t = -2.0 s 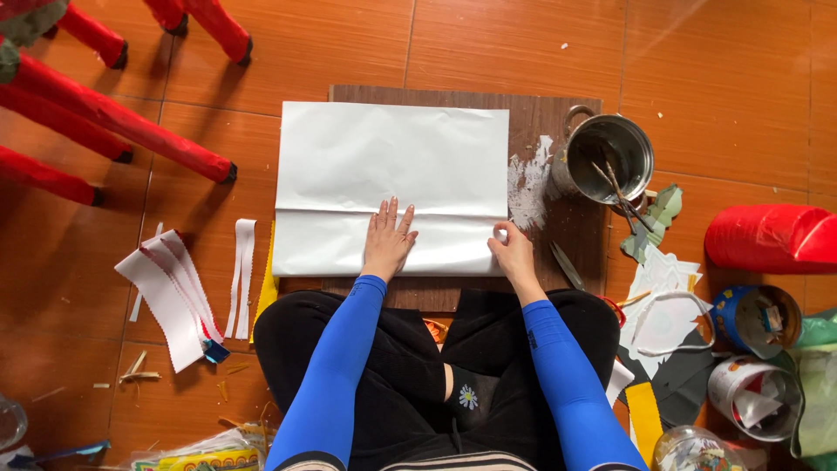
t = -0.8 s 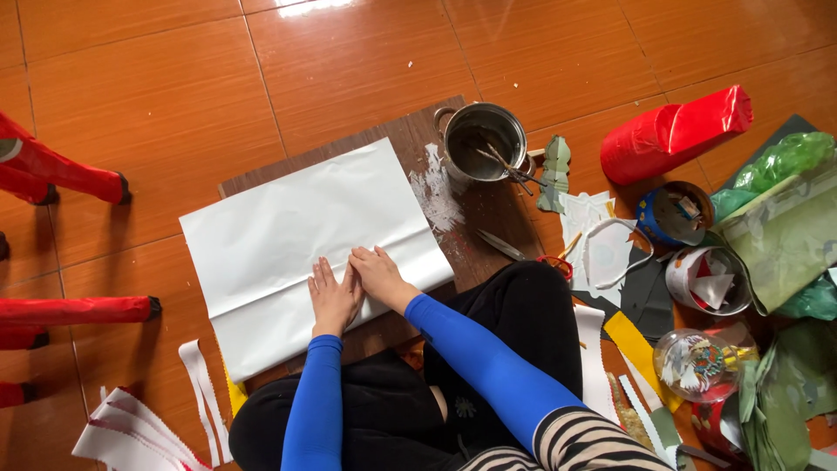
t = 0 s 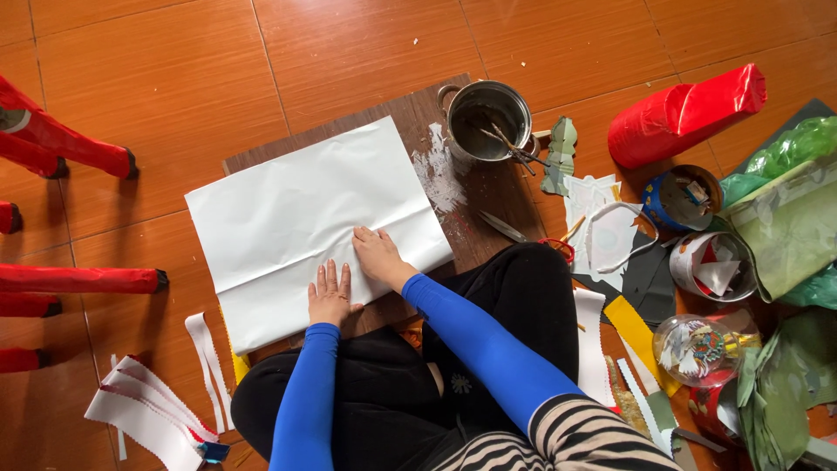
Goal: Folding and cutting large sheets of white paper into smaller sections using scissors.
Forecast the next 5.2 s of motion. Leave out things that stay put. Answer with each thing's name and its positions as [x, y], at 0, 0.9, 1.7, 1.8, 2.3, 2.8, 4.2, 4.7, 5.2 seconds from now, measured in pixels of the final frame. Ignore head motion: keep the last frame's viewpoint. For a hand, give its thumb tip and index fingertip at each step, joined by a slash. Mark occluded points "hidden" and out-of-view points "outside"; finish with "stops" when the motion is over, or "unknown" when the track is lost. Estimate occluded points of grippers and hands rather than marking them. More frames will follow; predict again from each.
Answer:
large white paper sheet: [318, 233] [325, 233] [347, 230] [348, 229] [335, 231] [303, 225] [264, 200] [322, 224] [305, 182]
left hand: [365, 305]/[348, 263] [319, 319]/[339, 277] [287, 346]/[300, 283] [283, 346]/[293, 285] [283, 329]/[286, 285] [356, 282]/[347, 241] [158, 299]/[168, 312] [192, 249]/[201, 254] [228, 276]/[227, 297]
right hand: [363, 254]/[351, 240] [440, 281]/[442, 274] [466, 278]/[467, 271] [467, 276]/[469, 272] [453, 241]/[465, 232] [403, 214]/[399, 215] [456, 178]/[452, 182] [454, 154]/[451, 158] [464, 164]/[480, 173]

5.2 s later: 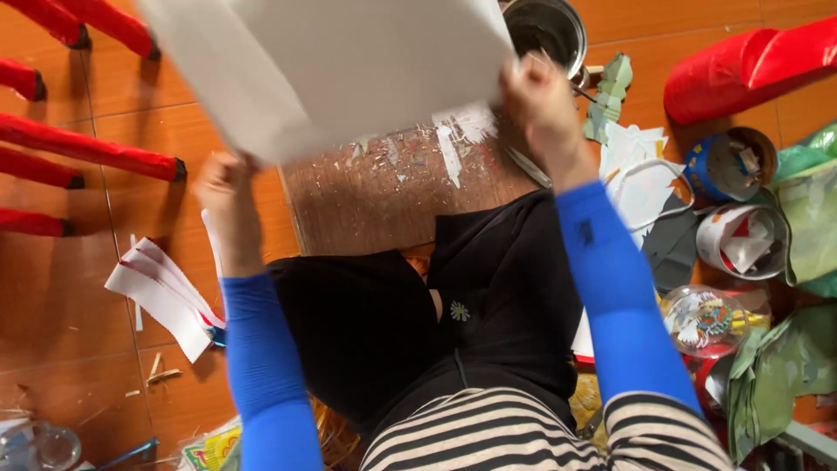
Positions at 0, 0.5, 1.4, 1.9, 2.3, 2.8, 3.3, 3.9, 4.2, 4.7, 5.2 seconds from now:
large white paper sheet: [333, 59] [381, 147] [334, 117] [345, 122] [304, 102] [366, 216] [357, 233] [405, 216] [416, 253] [398, 212] [380, 214]
left hand: [244, 150]/[243, 171] [302, 200]/[306, 210] [161, 225]/[148, 206] [230, 220]/[229, 209] [179, 226]/[121, 210] [216, 238]/[200, 212] [173, 248]/[161, 239] [278, 193]/[278, 199] [308, 225]/[304, 230] [310, 225]/[304, 227] [239, 195]/[239, 194]
right hand: [504, 70]/[520, 83] [474, 167]/[479, 175] [535, 89]/[532, 78] [499, 132]/[500, 128] [532, 115]/[552, 83] [524, 123]/[502, 102] [561, 131]/[561, 123] [479, 164]/[480, 160] [472, 197]/[478, 195] [474, 188]/[482, 193] [483, 113]/[493, 118]

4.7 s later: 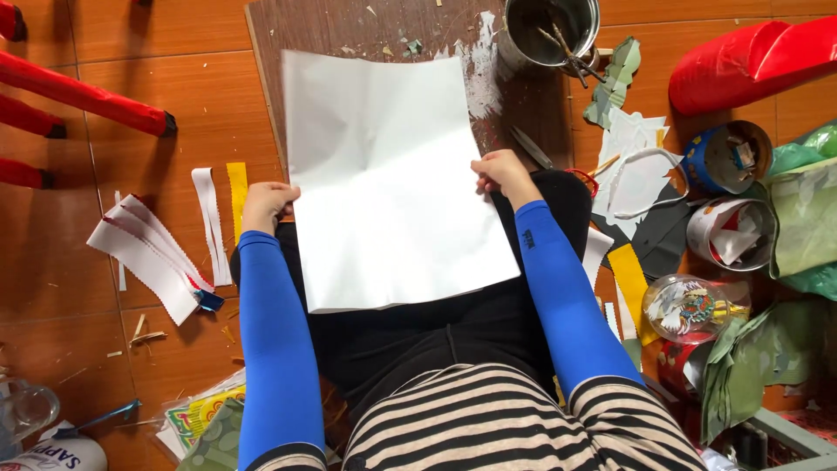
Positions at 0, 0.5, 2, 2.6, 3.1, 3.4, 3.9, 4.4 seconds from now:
large white paper sheet: [390, 183] [371, 185] [271, 196] [270, 198] [264, 192] [269, 182] [263, 184] [253, 174]
left hand: [298, 190]/[292, 191] [222, 153]/[222, 153] [241, 287]/[244, 295] [255, 279]/[225, 278] [316, 252]/[301, 222] [316, 243]/[302, 214] [280, 263]/[253, 240] [219, 259]/[198, 254]
right hand: [470, 164]/[478, 170] [485, 85]/[496, 92] [371, 178]/[360, 167] [375, 178]/[357, 164] [367, 170]/[353, 156] [326, 243]/[301, 240] [371, 229]/[353, 198] [369, 211]/[357, 176]

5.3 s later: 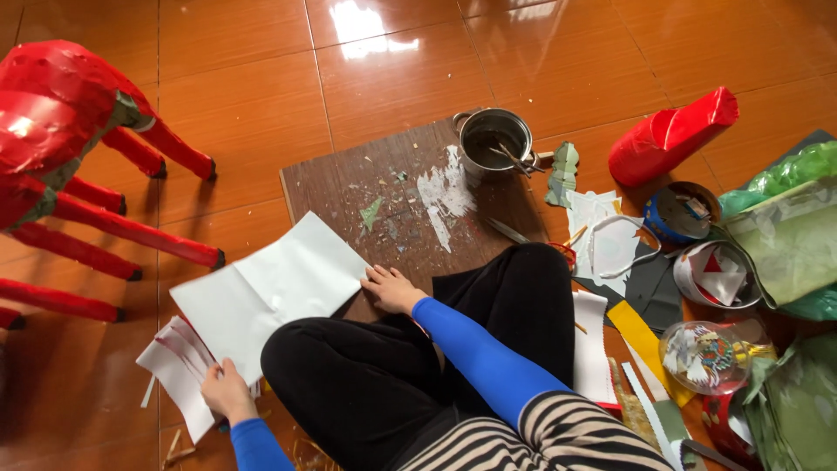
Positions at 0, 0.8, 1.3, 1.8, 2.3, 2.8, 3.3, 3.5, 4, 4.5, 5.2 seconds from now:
large white paper sheet: [268, 290] [424, 256] [448, 307] [459, 283] [485, 251] [533, 338] [528, 338] [519, 337] [532, 283] [546, 276] [545, 302]
red-handled scissors: [522, 239] [522, 239] [522, 239] [522, 239] [522, 239] [522, 239] [522, 239] [553, 254] [682, 233] [514, 303] [452, 231]
left hand: [224, 357]/[224, 360] [370, 291]/[379, 282] [407, 314]/[411, 311] [395, 300]/[400, 303] [329, 296]/[271, 255] [474, 348]/[470, 345] [457, 358]/[454, 360] [454, 351]/[453, 342] [484, 306]/[478, 304] [495, 339]/[493, 338] [488, 350]/[485, 337]
right hand: [376, 304]/[360, 280] [380, 280]/[376, 277] [429, 306]/[439, 305] [527, 267]/[515, 241] [589, 233]/[582, 241] [648, 315]/[652, 298] [584, 263]/[580, 258] [579, 272]/[567, 257] [658, 273]/[677, 228] [521, 332]/[524, 298] [471, 244]/[461, 230]

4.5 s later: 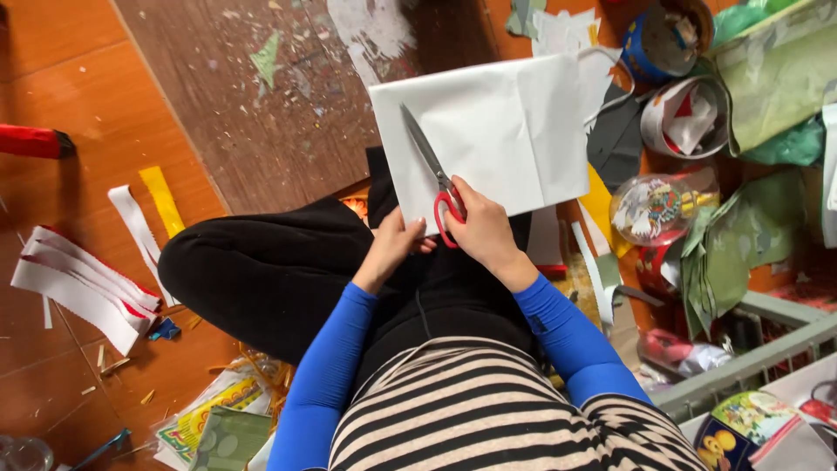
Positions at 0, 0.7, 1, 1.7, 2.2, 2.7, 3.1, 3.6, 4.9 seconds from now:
large white paper sheet: [481, 139] [473, 177] [465, 154] [466, 138] [464, 138] [462, 137] [465, 134] [464, 141] [450, 161]
red-handled scissors: [441, 178] [348, 85] [363, 45] [459, 266] [453, 270] [440, 266] [428, 254] [409, 231] [380, 217]
left hand: [421, 217]/[420, 214] [411, 235]/[409, 218] [399, 211]/[406, 212] [416, 204]/[421, 213] [414, 205]/[421, 214] [405, 198]/[412, 209] [374, 132]/[378, 159] [376, 142]/[378, 168] [339, 94]/[344, 124]
right hand: [448, 212]/[453, 173] [383, 105]/[367, 85] [383, 76]/[367, 42] [467, 273]/[460, 290] [462, 270]/[453, 290] [443, 271]/[436, 288] [428, 264]/[423, 278] [409, 238]/[403, 256] [392, 228]/[385, 246]

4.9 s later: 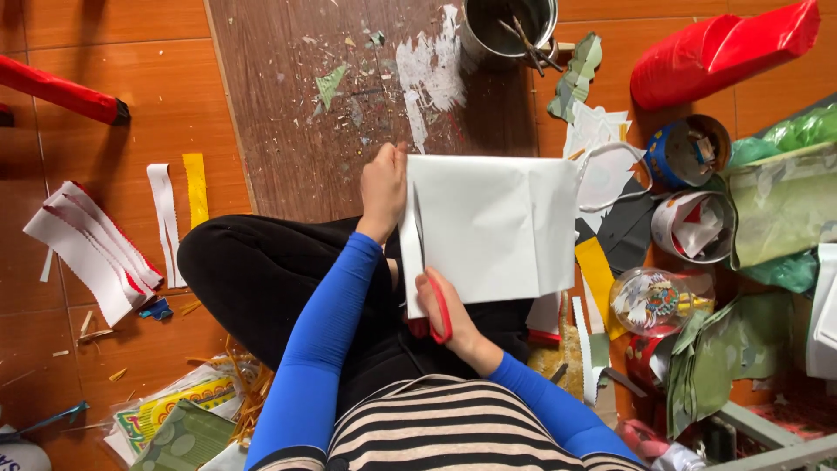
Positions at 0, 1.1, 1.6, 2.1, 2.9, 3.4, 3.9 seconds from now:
large white paper sheet: [492, 229] [502, 228] [504, 227] [509, 226] outside [40, 443] outside
red-handled scissors: [424, 264] [424, 231] [426, 235] [498, 228] [453, 245] [413, 271] [346, 403]
narrow white paper strip: hidden [412, 232] [415, 233] [418, 267] [106, 430] [153, 398] [222, 351]
left hand: [404, 144]/[399, 169] [415, 168]/[412, 169] [413, 167]/[409, 168] [459, 212]/[456, 208] [49, 437]/[48, 442] [93, 454]/[97, 457] [201, 370]/[199, 341]
right hand: [420, 274]/[406, 288] [410, 230]/[410, 249] [411, 235]/[414, 250] [491, 240]/[480, 232] [442, 257]/[435, 244] [408, 291]/[398, 278] [367, 444]/[348, 405]

